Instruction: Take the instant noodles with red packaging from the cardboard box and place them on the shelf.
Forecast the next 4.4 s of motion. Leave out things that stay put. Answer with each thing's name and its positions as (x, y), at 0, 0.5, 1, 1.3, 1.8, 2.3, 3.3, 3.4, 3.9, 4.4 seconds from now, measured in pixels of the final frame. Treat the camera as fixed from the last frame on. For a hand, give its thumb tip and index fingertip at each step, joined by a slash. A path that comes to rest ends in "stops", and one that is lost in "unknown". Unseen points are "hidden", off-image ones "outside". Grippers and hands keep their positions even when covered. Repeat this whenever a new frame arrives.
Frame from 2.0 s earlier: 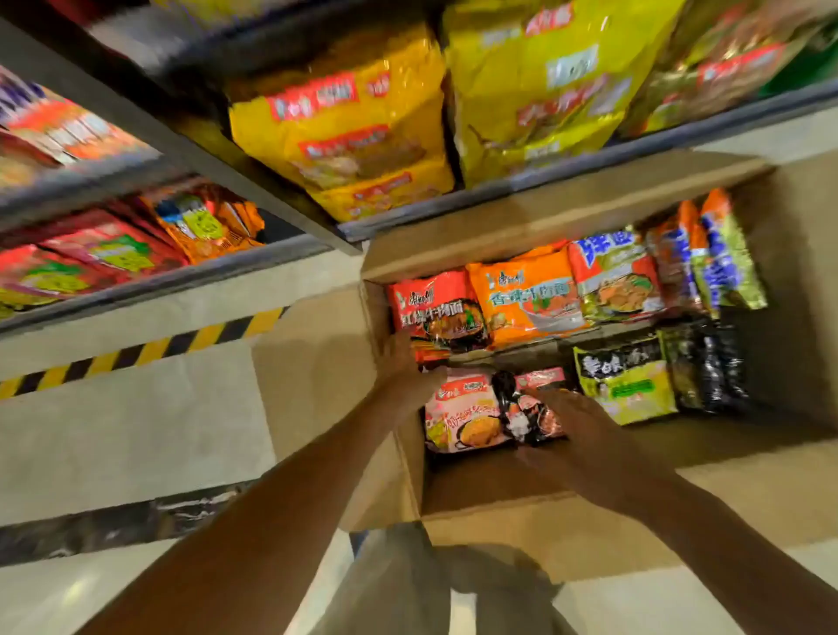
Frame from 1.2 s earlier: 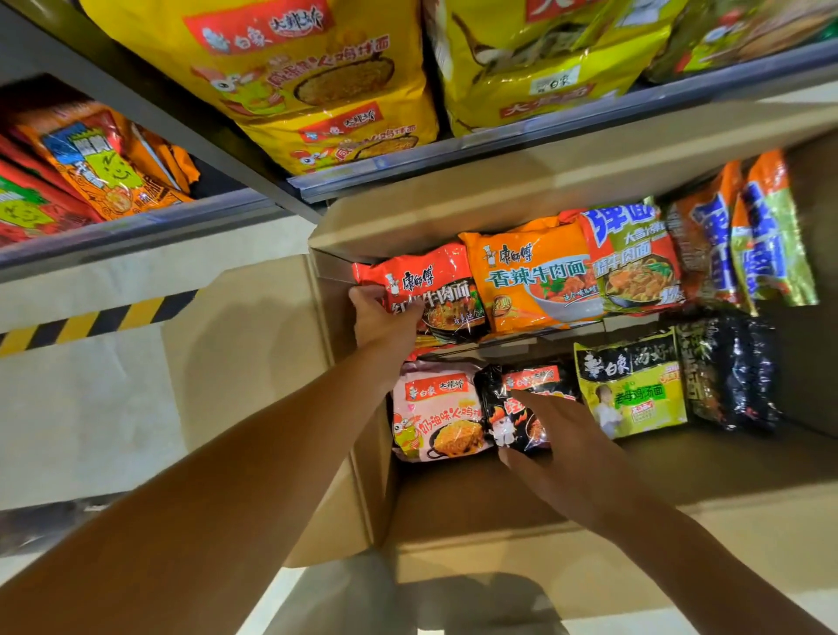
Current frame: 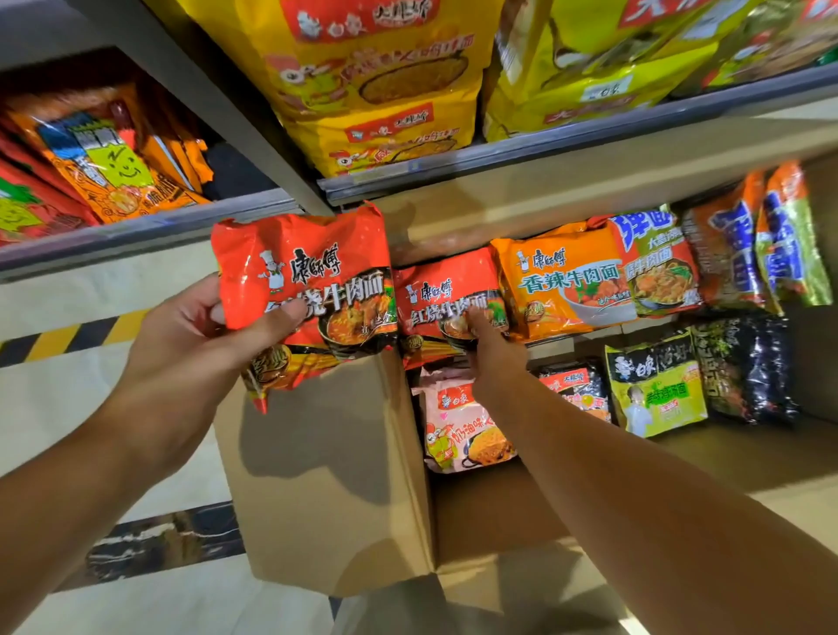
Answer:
red instant noodle packet: (308, 299) (223, 321) hidden hidden hidden hidden hidden hidden hidden hidden
red instant noodle packet: (449, 305) (442, 319) (537, 250) hidden hidden hidden hidden hidden hidden hidden
left hand: (295, 313)/(296, 278) (233, 340)/(230, 300) unknown
right hand: (464, 308)/(488, 334) (450, 361)/(461, 349) unknown

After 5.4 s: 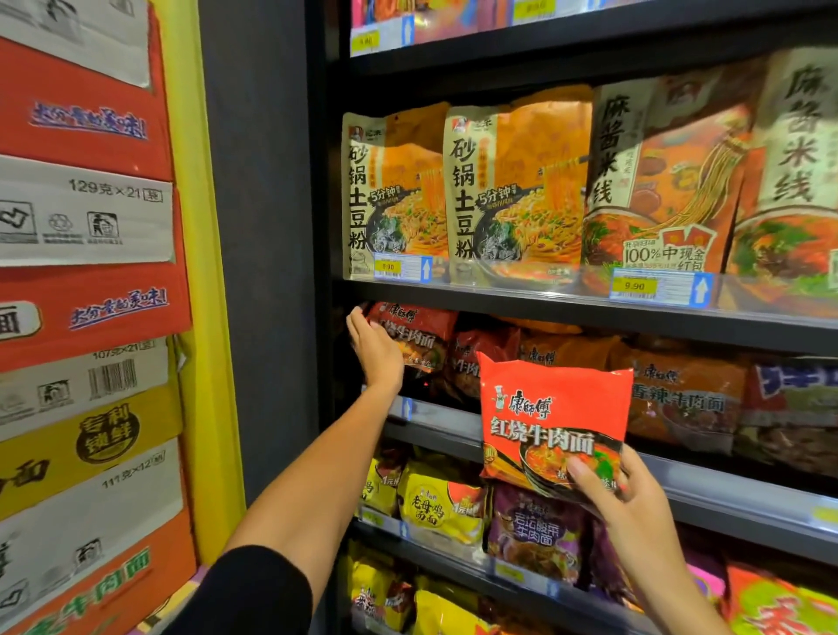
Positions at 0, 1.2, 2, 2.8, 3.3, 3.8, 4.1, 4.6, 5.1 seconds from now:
red instant noodle packet: (411, 335) (389, 369) stops
red instant noodle packet: (554, 427) hidden (473, 367) (473, 367) hidden hidden hidden hidden hidden

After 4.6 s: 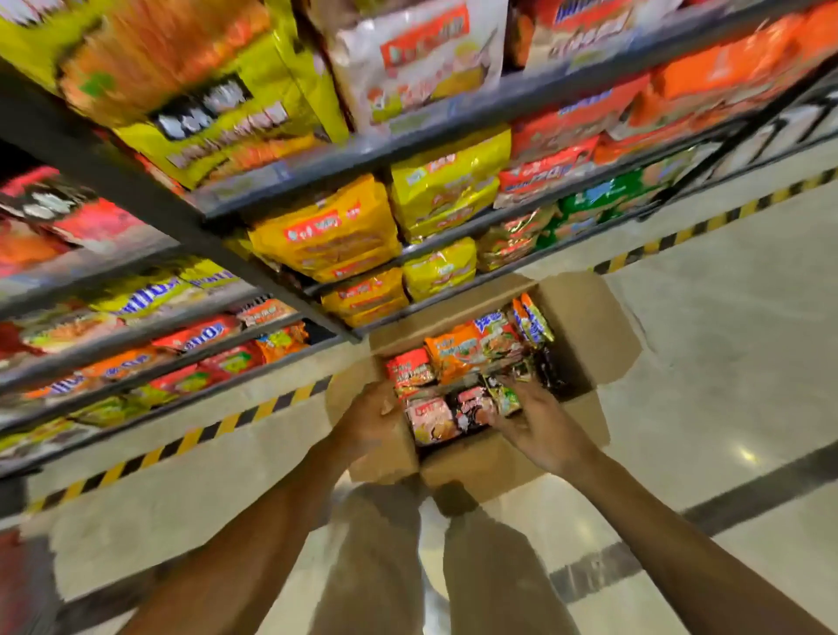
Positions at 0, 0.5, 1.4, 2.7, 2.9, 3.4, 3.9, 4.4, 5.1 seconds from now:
red instant noodle packet: (411, 372) (411, 372) (414, 367) (363, 360) (362, 359) (353, 365) (284, 387) outside hidden
red instant noodle packet: hidden hidden hidden (410, 369) (411, 371) (410, 374) (416, 357) (24, 477) hidden
left hand: (402, 414)/(387, 408) (418, 384)/(414, 377) (416, 370)/(398, 380) (364, 368)/(358, 361) (362, 367)/(357, 360) (348, 374)/(337, 363) (272, 409)/(248, 387) unknown
right hand: (486, 415)/(498, 376) (462, 405)/(464, 399) (454, 421)/(461, 400) (406, 381)/(432, 370) (410, 379)/(428, 380) (414, 383)/(424, 373) (433, 377)/(443, 342) (176, 511)/(190, 357) unknown

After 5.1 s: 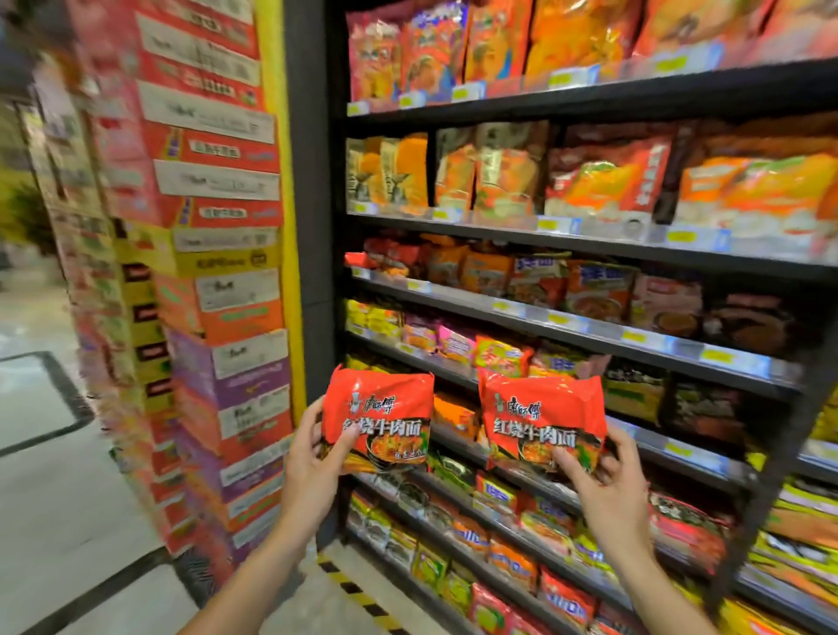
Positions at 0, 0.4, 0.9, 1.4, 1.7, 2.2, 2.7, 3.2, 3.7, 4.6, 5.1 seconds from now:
red instant noodle packet: (378, 418) (330, 366) (318, 310) (317, 287) (321, 278) (329, 276) (337, 271) (347, 270) (351, 264) (371, 251) (365, 248)
red instant noodle packet: (542, 420) (462, 361) (411, 303) (381, 278) (378, 263) (387, 252) (392, 259) stops
left hand: (357, 428)/(337, 398) (308, 371)/(290, 348) (302, 309)/(290, 293) (302, 285)/(296, 272) (308, 277)/(303, 266) (316, 274)/(313, 264) (325, 270)/(321, 259) (336, 268)/(331, 257) (338, 266)/(336, 256) (354, 213)/(363, 228) (362, 214)/(365, 232)
right hand: (554, 453)/(589, 425) (466, 384)/(502, 362) (414, 317)/(432, 303) (381, 290)/(393, 279) (376, 272)/(390, 263) (386, 257)/(399, 252) (391, 262)/(409, 262) (393, 262)/(420, 262) (354, 274)/(368, 259) (370, 261)/(388, 249) (361, 254)/(376, 248)

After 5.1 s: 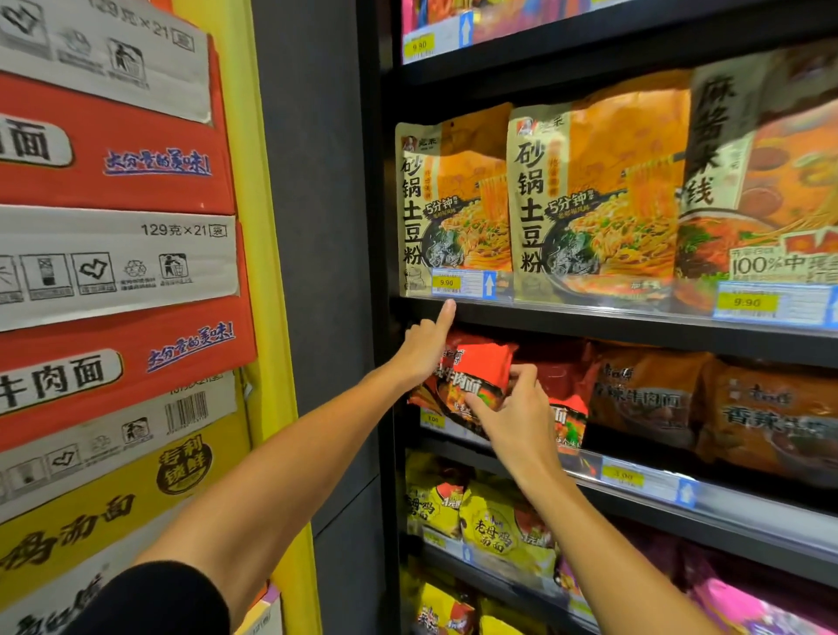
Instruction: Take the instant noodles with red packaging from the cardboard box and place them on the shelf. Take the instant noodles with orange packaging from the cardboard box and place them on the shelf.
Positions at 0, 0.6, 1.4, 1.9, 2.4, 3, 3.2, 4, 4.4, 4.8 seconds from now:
red instant noodle packet: (469, 377) (434, 378) stops
left hand: (460, 299)/(446, 328) (471, 415)/(452, 386) (472, 443)/(455, 406) outside/(585, 566) unknown
right hand: (466, 396)/(504, 379) (466, 410)/(474, 362) (521, 467)/(528, 419) outside/(730, 611) unknown

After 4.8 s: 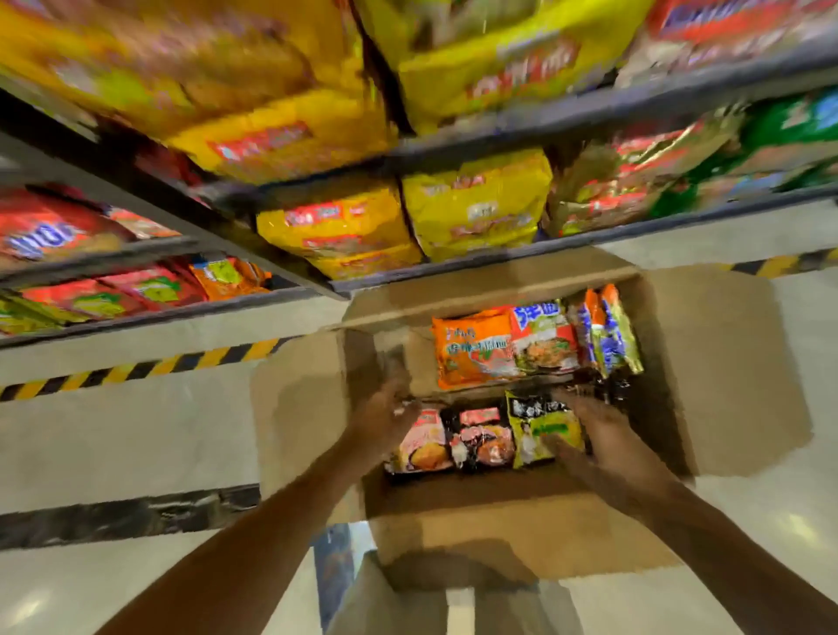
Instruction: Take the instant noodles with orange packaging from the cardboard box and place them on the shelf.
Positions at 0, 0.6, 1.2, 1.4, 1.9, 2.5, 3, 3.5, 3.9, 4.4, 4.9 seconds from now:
orange instant noodle packet: (474, 348) (474, 345) (398, 379) (390, 384) (382, 376) (356, 376) (72, 375) hidden hidden hidden hidden
orange instant noodle packet: hidden hidden (466, 346) (465, 348) (467, 349) (484, 362) (676, 312) hidden hidden hidden hidden
left hand: (427, 402)/(410, 393) (465, 357)/(444, 356) (394, 387)/(383, 388) (383, 392)/(374, 382) (371, 391)/(365, 381) (341, 395)/(334, 388) outside unknown
right hand: (544, 432)/(551, 389) (533, 411)/(544, 377) (493, 374)/(504, 351) (479, 356)/(490, 341) (453, 359)/(506, 343) (495, 376)/(505, 376) (799, 433)/outside unknown

